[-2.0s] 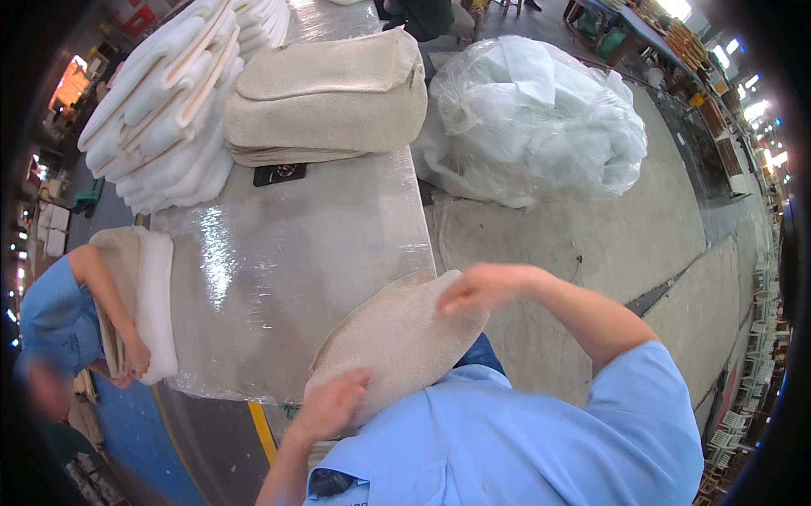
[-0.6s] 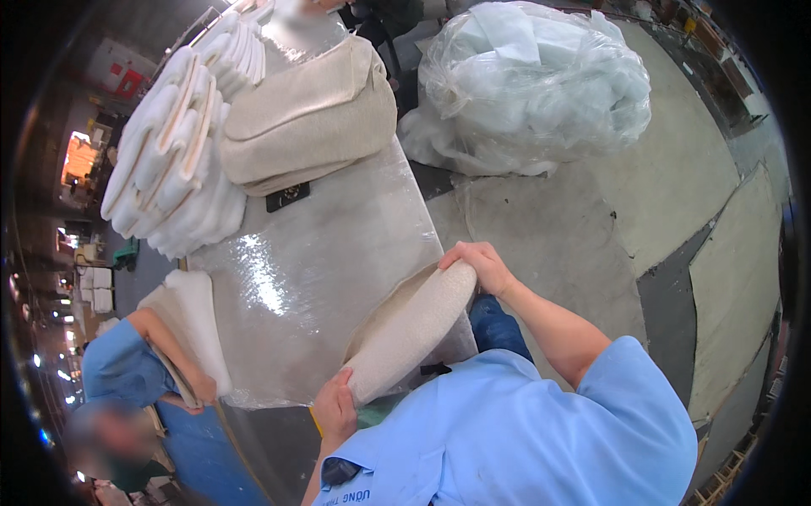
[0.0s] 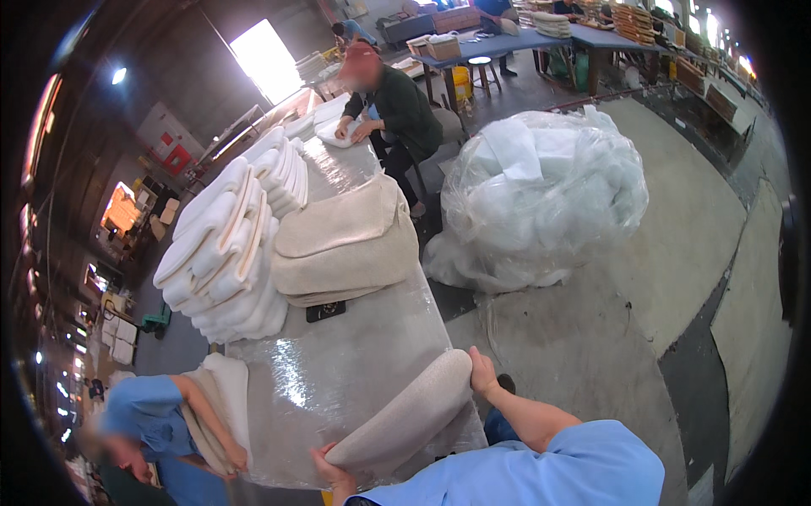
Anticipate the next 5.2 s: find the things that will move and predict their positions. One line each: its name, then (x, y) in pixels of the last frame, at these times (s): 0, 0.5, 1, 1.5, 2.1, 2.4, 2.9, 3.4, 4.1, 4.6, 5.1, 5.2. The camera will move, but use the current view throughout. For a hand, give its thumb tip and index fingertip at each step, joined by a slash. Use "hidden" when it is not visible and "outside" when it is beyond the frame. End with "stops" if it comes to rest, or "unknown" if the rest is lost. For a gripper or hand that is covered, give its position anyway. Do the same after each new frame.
beige fabric-covered padded panel: (403, 415) (401, 400) (406, 403) (389, 382) (413, 363) (408, 372) (405, 381) (407, 388) (401, 389) (399, 392) (398, 383) (393, 386)
left hand: (303, 448)/(330, 442) (310, 443)/(329, 432) (350, 449)/(360, 442) (379, 459)/(386, 457) (433, 416)/(403, 396) (414, 390)/(394, 383) (412, 401)/(394, 381) (371, 336)/(352, 321) (368, 327)/(354, 327) (354, 331)/(348, 312) (354, 318)/(351, 309) (347, 320)/(345, 315)
right hand: (471, 345)/(462, 362) (473, 332)/(466, 347) (442, 337)/(440, 329) (383, 286)/(391, 279) (391, 298)/(400, 298) (402, 359)/(401, 365) (399, 376)/(402, 365) (365, 318)/(374, 313) (360, 313)/(366, 322) (366, 315)/(361, 322) (359, 311)/(359, 319) (350, 319)/(357, 329)

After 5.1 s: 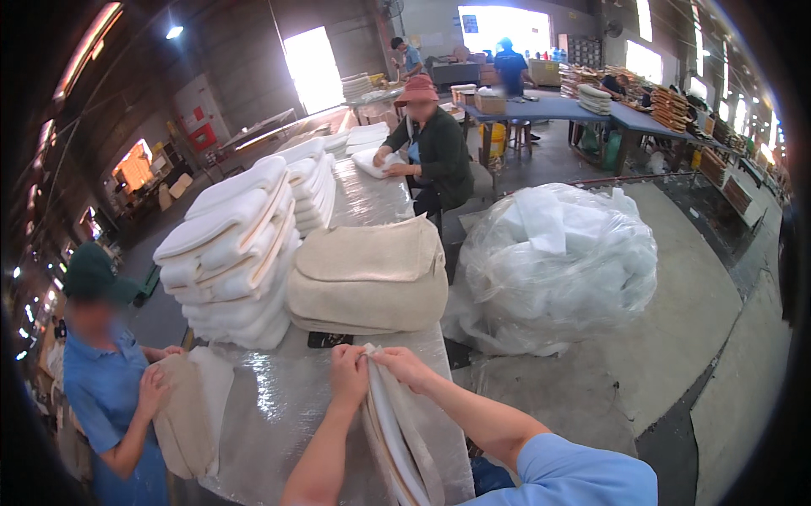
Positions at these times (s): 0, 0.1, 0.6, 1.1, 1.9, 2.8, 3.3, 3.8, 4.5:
beige fabric-covered padded panel: (398, 433) (392, 434) (394, 427) (393, 423) (389, 417) (396, 416) (404, 416) (398, 412) (381, 406)
left hand: (363, 359)/(363, 349) (356, 360)/(355, 353) (360, 362)/(366, 349) (363, 357)/(369, 354) (366, 358)/(373, 348) (374, 359)/(381, 345) (379, 354)/(387, 349) (378, 356)/(386, 350) (381, 360)/(392, 360)
right hand: (372, 353)/(368, 361) (363, 360)/(365, 371) (366, 364)/(371, 372) (365, 371)/(383, 380) (367, 370)/(386, 377) (519, 269)/(532, 265) unknown

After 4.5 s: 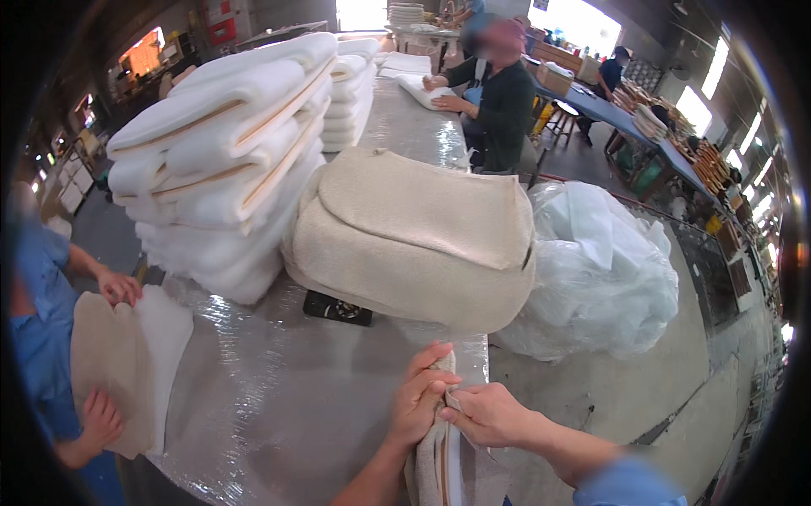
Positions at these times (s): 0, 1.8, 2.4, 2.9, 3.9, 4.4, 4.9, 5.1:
beige fabric-covered padded panel: (436, 445) (456, 460) (451, 444) (459, 444) (466, 443) (466, 440) (462, 434) (456, 436)
left hand: (449, 381)/(461, 380) (446, 396)/(456, 395) (434, 378)/(435, 353) (458, 395)/(460, 372) (469, 364)/(471, 355) (467, 374)/(470, 368) (453, 354)/(456, 346) (464, 319)/(474, 309)

